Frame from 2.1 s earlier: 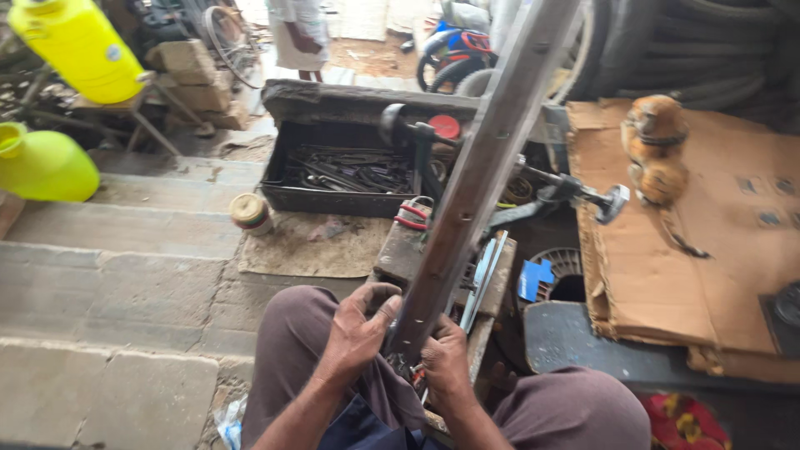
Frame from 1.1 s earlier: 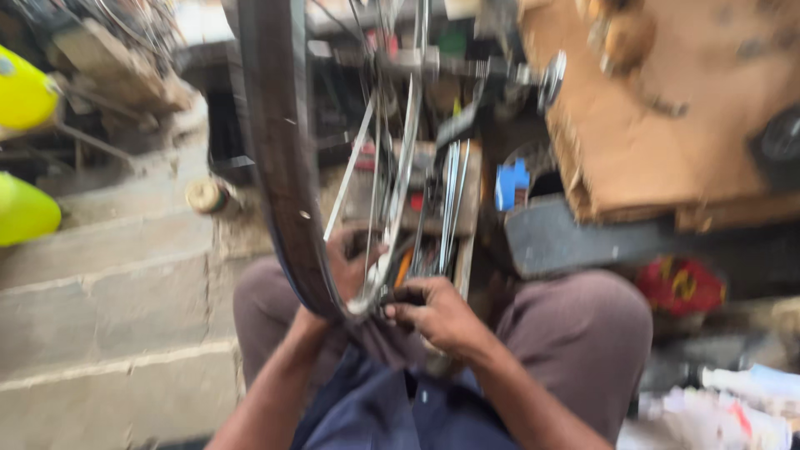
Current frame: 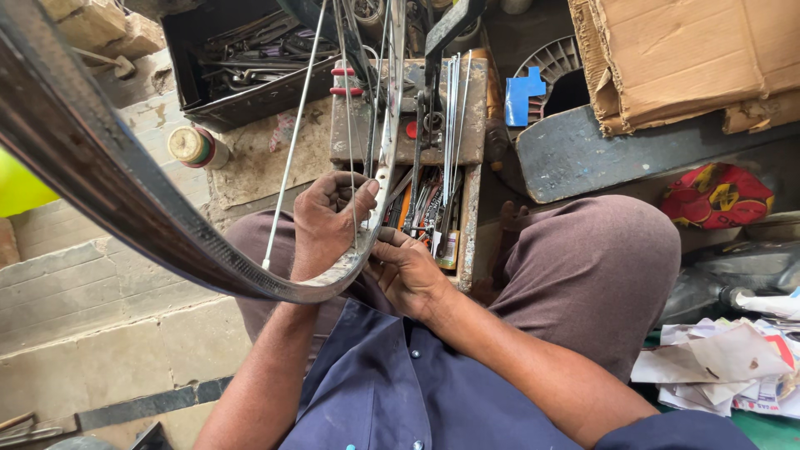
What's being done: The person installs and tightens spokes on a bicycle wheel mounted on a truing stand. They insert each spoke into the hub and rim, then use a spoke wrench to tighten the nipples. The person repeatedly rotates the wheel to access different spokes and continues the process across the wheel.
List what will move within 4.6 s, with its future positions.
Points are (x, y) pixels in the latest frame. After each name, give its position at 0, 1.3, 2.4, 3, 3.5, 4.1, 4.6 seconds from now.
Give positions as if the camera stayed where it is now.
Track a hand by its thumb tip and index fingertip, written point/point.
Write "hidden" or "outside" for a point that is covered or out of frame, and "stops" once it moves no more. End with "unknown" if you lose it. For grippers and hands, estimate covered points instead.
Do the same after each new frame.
metal spoked bicycle wheel: (275, 106) outside outside outside outside outside outside
left hand: (375, 182)/(371, 184) (321, 115)/(384, 113) (279, 29)/(395, 91) (279, 44)/(385, 72) (305, 46)/(388, 104) (304, 57)/(394, 97) (309, 56)/(402, 78)
right hand: (373, 241)/(366, 232) (461, 252)/(449, 237) (464, 173)/(470, 119) (379, 143)/(380, 104) (366, 140)/(366, 94) (350, 144)/(358, 101) (353, 140)/(357, 100)

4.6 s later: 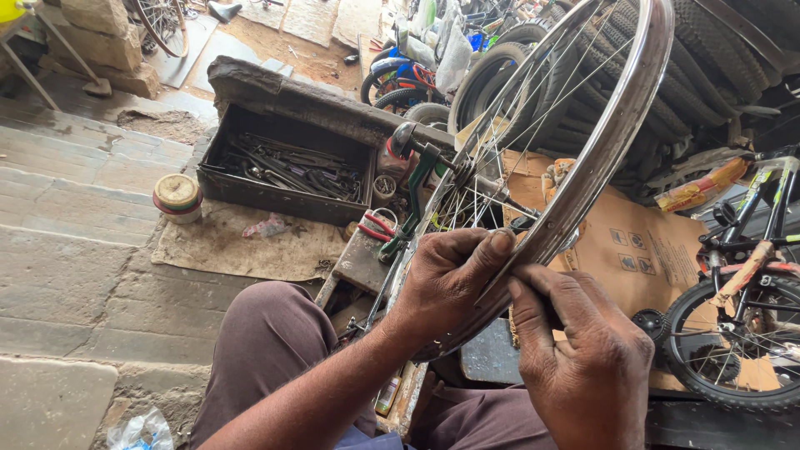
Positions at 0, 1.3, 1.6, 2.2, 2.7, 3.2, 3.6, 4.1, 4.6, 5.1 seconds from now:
metal spoked bicycle wheel: (519, 175) (523, 175) (523, 178) (521, 181) (523, 181) (516, 186) (521, 197) (508, 197) (513, 194) (517, 195)
left hand: (504, 243)/(518, 268) (496, 246)/(510, 270) (493, 249)/(511, 270) (490, 269)/(517, 257) (495, 263)/(522, 264) (499, 262)/(531, 256) (492, 252)/(523, 262) (482, 268)/(499, 277) (472, 264)/(498, 269) (470, 266)/(503, 269)
right hand: (516, 287)/(528, 272) (510, 289)/(522, 274) (506, 293)/(520, 277) (504, 286)/(521, 278) (500, 280)/(520, 271) (567, 294)/(588, 280) (509, 342)/(515, 338) (494, 351)/(498, 347) stops

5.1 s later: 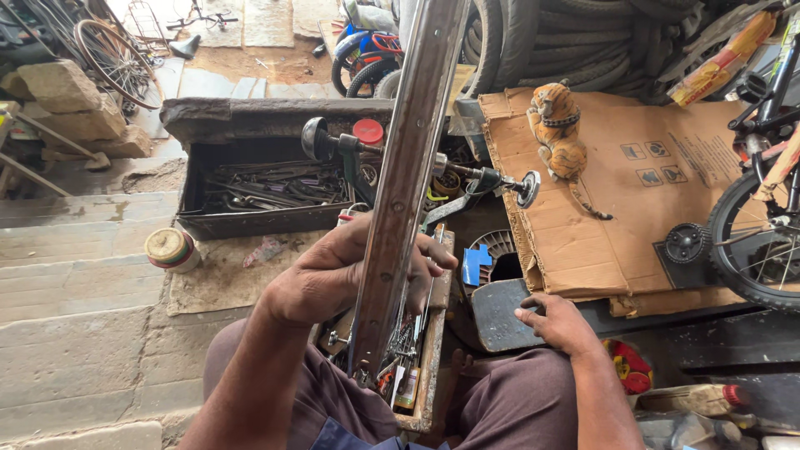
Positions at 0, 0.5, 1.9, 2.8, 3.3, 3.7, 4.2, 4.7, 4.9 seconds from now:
metal spoked bicycle wheel: (410, 169) (406, 170) (392, 175) (393, 163) (367, 155) (312, 142) (303, 146) stops
thin steel spoke: hidden hidden hidden (455, 247) (543, 243) (546, 196) (517, 177) (504, 175) (500, 175)
left hand: (368, 271)/(424, 256) (374, 266)/(415, 277) (307, 298)/(329, 290) (271, 286)/(298, 270) (269, 331)/(278, 331) (303, 365)/(306, 324) (325, 350)/(324, 327) stops
right hand: (515, 313)/(522, 308) (516, 314)/(523, 308) (409, 303)/(423, 303) (425, 274)/(444, 258) (504, 240)/(517, 230) (600, 179)/(580, 171) (509, 175)/(514, 171) (503, 172)/(508, 168) (499, 173)/(505, 169)

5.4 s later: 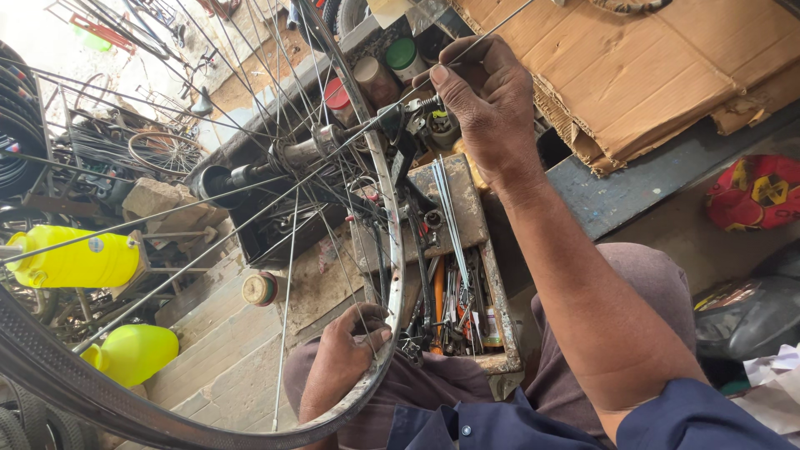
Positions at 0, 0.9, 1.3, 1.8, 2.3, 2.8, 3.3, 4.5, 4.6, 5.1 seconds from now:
thin steel spoke: (435, 75) (400, 89) (394, 84) (322, 162) (234, 185) hidden hidden hidden hidden hidden
left hand: (390, 331)/(380, 313) (390, 332)/(380, 314) (388, 334)/(380, 316) (389, 332)/(379, 317) (321, 263)/(285, 233) (311, 296)/(308, 284) (340, 306)/(308, 276) (350, 306)/(335, 265) (364, 306)/(351, 263) (400, 292)/(392, 255)
right hand: (434, 72)/(445, 58) (411, 77)/(417, 68) (409, 60)/(414, 47) (390, 98)/(396, 67) (373, 218)/(355, 173) (358, 286)/(365, 233) (360, 292)/(359, 251) (367, 274)/(368, 236) (366, 265)/(366, 238) (380, 239)/(370, 237)

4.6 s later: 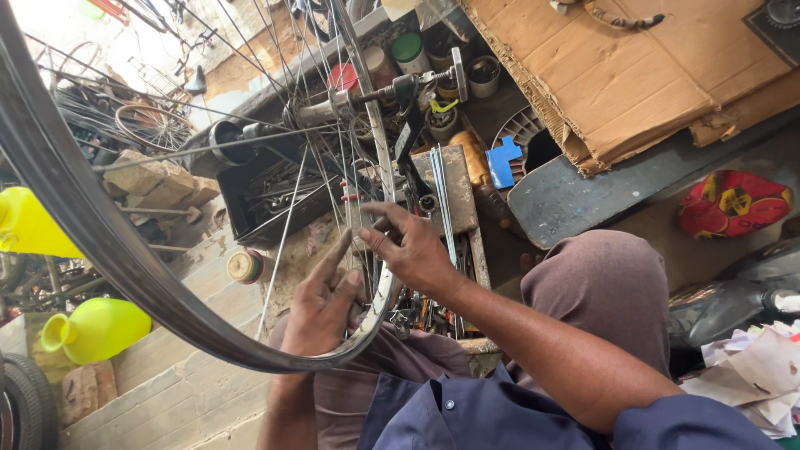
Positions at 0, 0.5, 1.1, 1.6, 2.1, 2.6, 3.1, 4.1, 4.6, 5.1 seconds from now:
metal spoked bicycle wheel: (250, 138) (255, 145) (286, 194) (337, 192) (419, 137) (409, 154) (423, 69) (442, 29) (379, 110) (282, 175)
left hand: (355, 276)/(345, 236) (391, 263)/(385, 230) (346, 264)/(341, 255) (367, 284)/(369, 270) (276, 350)/(278, 352) (392, 385)/(388, 388) (386, 371)/(382, 380) (277, 332)/(279, 330) (404, 271)/(408, 267) (378, 262)/(385, 258)
right hand: (360, 236)/(362, 212) (375, 215)/(365, 214) (380, 230)/(378, 230) (397, 233)/(396, 241) (427, 222)/(426, 223) (440, 195)/(446, 199) (473, 230)/(481, 233) (441, 241)/(443, 234) (415, 288)/(407, 274) (380, 312)/(381, 302)

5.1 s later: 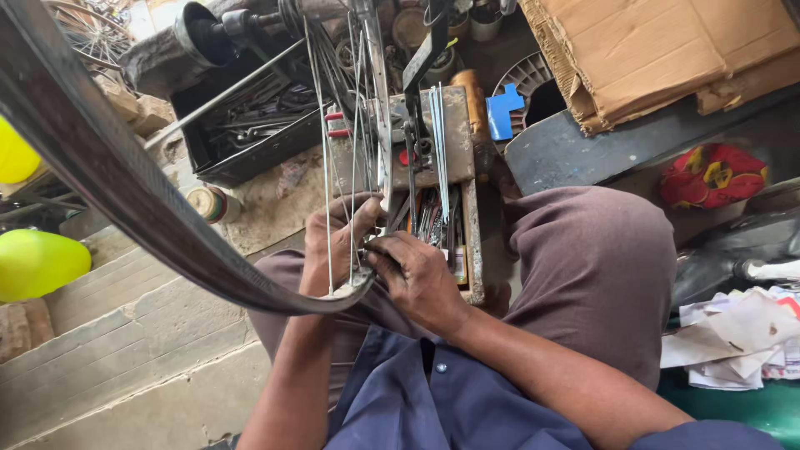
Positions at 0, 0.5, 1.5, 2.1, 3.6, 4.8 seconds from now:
metal spoked bicycle wheel: (269, 94) (268, 129) (264, 168) (265, 159) (305, 48) (301, 49)
left hand: (371, 205)/(377, 202) (375, 200)/(374, 212) (381, 200)/(376, 217) (384, 220)/(380, 208) (389, 247)/(384, 223) (391, 248)/(384, 222)
right hand: (371, 257)/(372, 247) (385, 279)/(375, 273) (387, 267)/(384, 251) (393, 256)/(383, 251) (418, 230)/(399, 245) (420, 225)/(396, 245)

